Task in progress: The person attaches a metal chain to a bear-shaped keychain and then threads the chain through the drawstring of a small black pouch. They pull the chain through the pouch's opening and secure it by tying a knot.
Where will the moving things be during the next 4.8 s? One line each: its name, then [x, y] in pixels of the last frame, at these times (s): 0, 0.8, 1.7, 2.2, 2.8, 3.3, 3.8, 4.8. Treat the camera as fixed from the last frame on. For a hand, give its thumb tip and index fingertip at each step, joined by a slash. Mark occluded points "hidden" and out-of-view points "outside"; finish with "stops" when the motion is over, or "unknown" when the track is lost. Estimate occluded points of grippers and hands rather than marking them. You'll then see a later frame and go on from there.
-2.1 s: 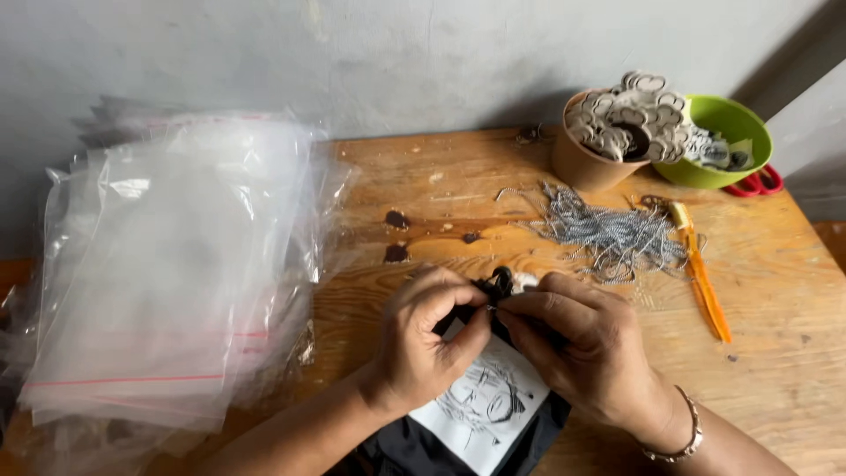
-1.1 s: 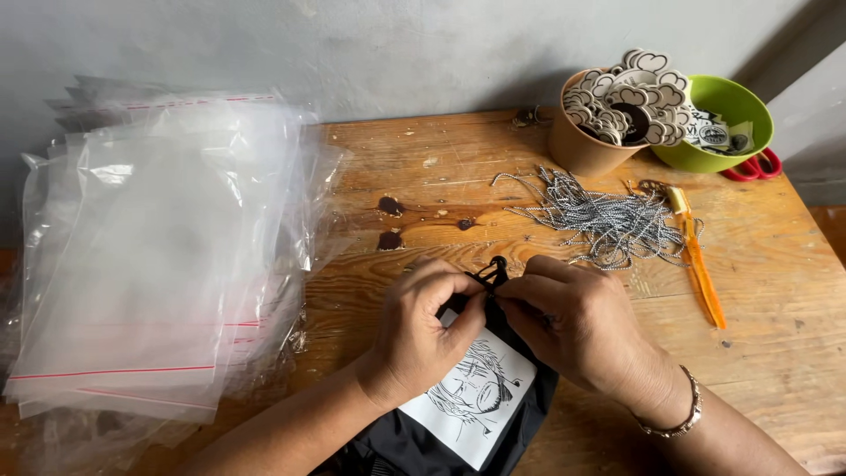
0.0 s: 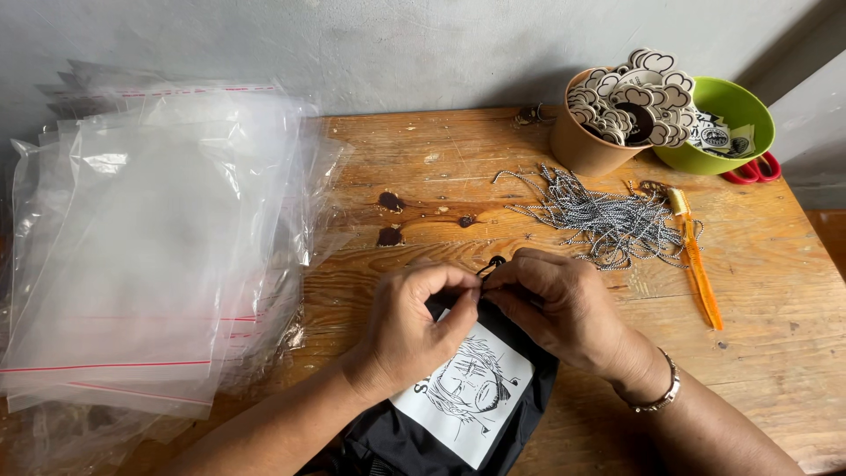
left hand: [477, 287]/[479, 289] [470, 291]/[474, 294] [460, 305]/[450, 298] [469, 298]/[461, 298] [467, 288]/[470, 288] [460, 288]/[461, 283] [463, 285]/[467, 275] [459, 289]/[461, 280]
right hand: [492, 294]/[487, 287] [483, 296]/[480, 290] [479, 304]/[471, 299] [479, 292]/[473, 289] [476, 290]/[468, 283] [470, 286]/[463, 279] stops

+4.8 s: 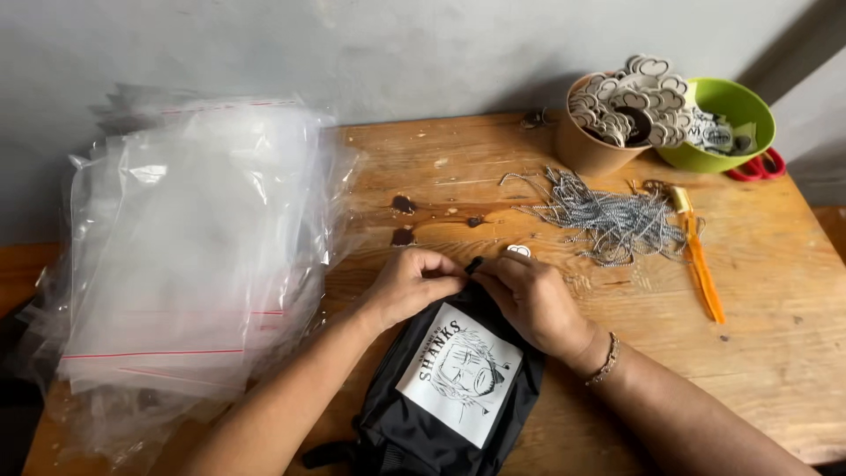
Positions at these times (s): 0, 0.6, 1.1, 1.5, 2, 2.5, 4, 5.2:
black and white chain-like cord: hidden hidden [481, 271] [465, 276] [467, 275] hidden hidden hidden
right hand: [477, 280]/[476, 274] [477, 281]/[479, 275] [494, 259]/[498, 261] [476, 281]/[478, 276] [476, 282]/[473, 277] [477, 279]/[473, 273] [477, 282]/[468, 273] [467, 291]/[466, 283]

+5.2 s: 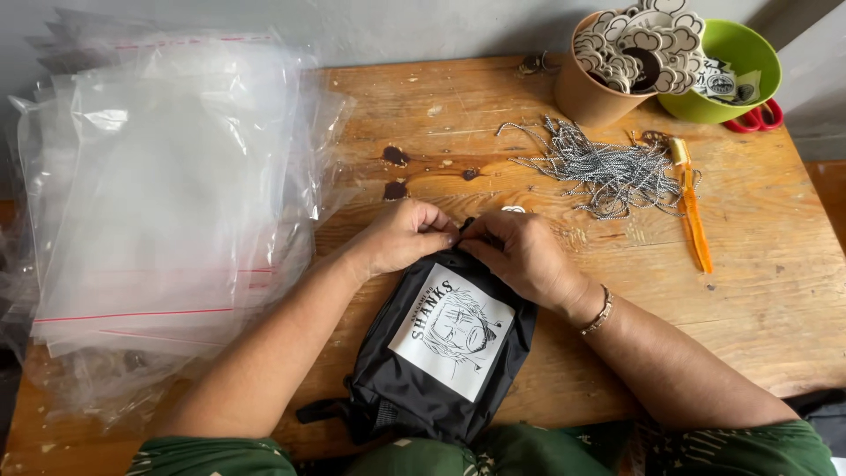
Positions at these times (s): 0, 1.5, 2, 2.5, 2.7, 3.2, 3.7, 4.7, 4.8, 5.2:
brown and white bear-like tag: [513, 212] [513, 212] [513, 212] [513, 212] [513, 212] [513, 212] [513, 212] [513, 212] [513, 212] [489, 240]
black and white chain-like cord: hidden hidden hidden hidden hidden hidden hidden [455, 246] [456, 243] [471, 230]
left hand: [461, 243]/[464, 237] [454, 257]/[457, 251] [449, 257]/[447, 256] [452, 255]/[439, 255] [453, 254]/[438, 251] [451, 252]/[449, 250] [449, 252]/[450, 251] [451, 245]/[436, 248] [449, 243]/[436, 244] [451, 235]/[448, 233]
right hand: [464, 243]/[463, 236] [462, 258]/[457, 253] [458, 255]/[455, 251] [459, 254]/[455, 251] [459, 254]/[455, 251] [464, 251]/[458, 246] [460, 251]/[456, 248] [466, 249]/[459, 243] [469, 247]/[463, 242] [484, 233]/[474, 229]

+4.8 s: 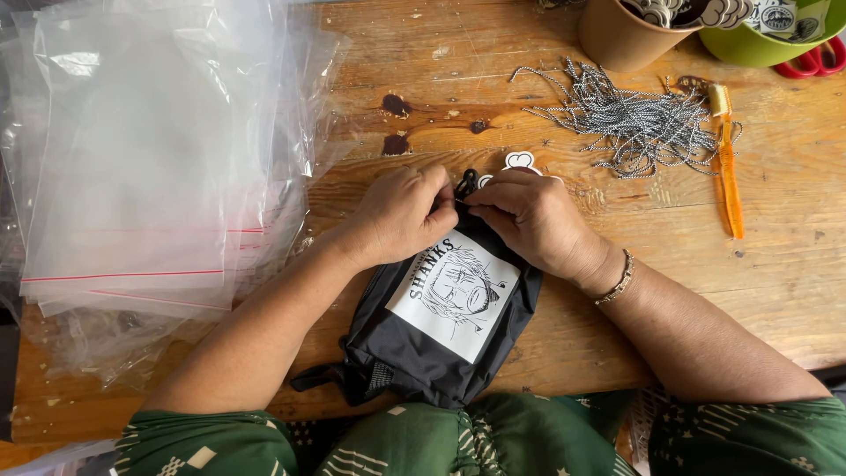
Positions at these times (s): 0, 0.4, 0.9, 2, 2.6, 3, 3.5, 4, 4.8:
brown and white bear-like tag: [520, 171] [498, 198] hidden hidden [509, 212] [507, 212] [506, 206] stops
black and white chain-like cord: [460, 202] [477, 187] [468, 185] [483, 163] [482, 173] [479, 169] [479, 166] [479, 167] [487, 187]
left hand: [453, 202]/[439, 204] [454, 193]/[452, 191] [455, 187]/[458, 171] [460, 197]/[473, 175] [499, 198]/[503, 178] [486, 186]/[493, 186] [478, 180]/[481, 183] [478, 183]/[479, 187] [489, 196]/[478, 203]
right hand: [475, 206]/[468, 201] [491, 191]/[480, 187] [490, 222]/[478, 188] [470, 200]/[468, 198] [487, 181]/[484, 178] [479, 176]/[481, 174] [487, 169]/[484, 171] [479, 182]/[481, 178] [489, 176]/[488, 175]

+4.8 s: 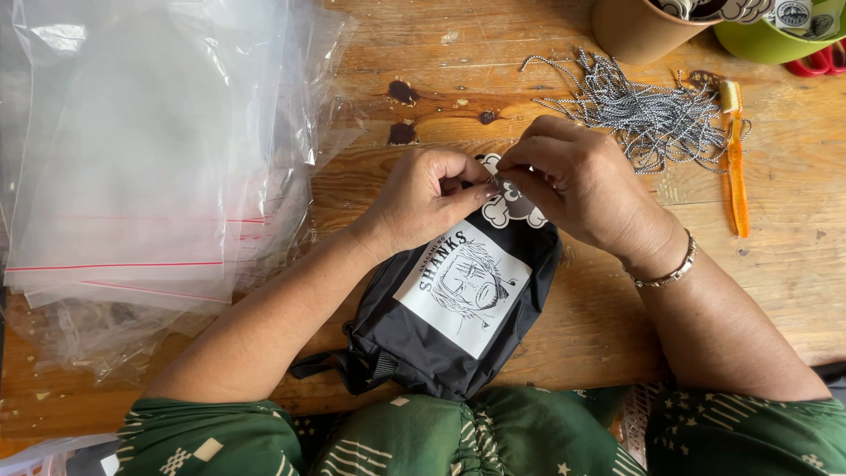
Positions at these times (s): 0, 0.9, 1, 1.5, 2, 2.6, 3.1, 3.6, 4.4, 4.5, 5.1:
brown and white bear-like tag: [513, 197] [514, 198] [512, 199] [512, 203] [512, 201] [511, 203] [502, 198] [492, 194] [489, 189] [490, 190] [496, 193]
black and white chain-like cord: [498, 181] [497, 151] [496, 150] [494, 155] [488, 157] [491, 169] [486, 197] [477, 169] stops
left hand: [499, 190]/[488, 197] [488, 179]/[490, 169] [489, 181]/[488, 173] [480, 172]/[482, 169] [481, 169]/[479, 158] [485, 180]/[485, 184] [488, 204]/[489, 167] [476, 169]/[478, 158] [469, 167]/[469, 147] stops
right hand: [503, 169]/[501, 168] [491, 161]/[499, 166] [487, 163]/[496, 169] [489, 164]/[495, 167] [489, 168]/[490, 170] [494, 177]/[498, 174] [486, 196]/[493, 184] [484, 179]/[475, 181] [480, 172]/[479, 167] [478, 174]/[479, 166] [487, 184]/[492, 183]

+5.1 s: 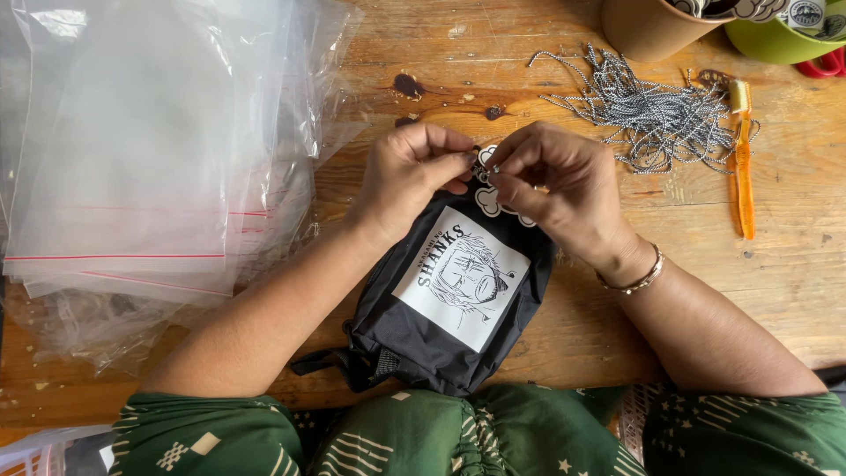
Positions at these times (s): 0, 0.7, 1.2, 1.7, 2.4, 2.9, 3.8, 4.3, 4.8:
brown and white bear-like tag: [502, 192] [503, 195] [505, 194] [512, 202] [509, 203] [508, 206] [503, 208] [494, 208] [495, 209]
black and white chain-like cord: [484, 171] [487, 170] [489, 163] [490, 171] [496, 185] [491, 186] [485, 181] stops
left hand: [475, 160]/[473, 141] [481, 166]/[467, 143] [490, 155]/[477, 149] [486, 160]/[487, 164] [499, 192]/[492, 177] [490, 190]/[489, 180] [482, 189]/[482, 183] [477, 183]/[482, 179] [478, 175]/[487, 169]
right hand: [494, 182]/[499, 181] [486, 183]/[488, 175] [488, 178]/[492, 173] [494, 164]/[502, 160] [495, 187]/[499, 173] [494, 194]/[495, 178] [496, 177]/[492, 166] [491, 170]/[486, 165] [487, 173]/[487, 169]

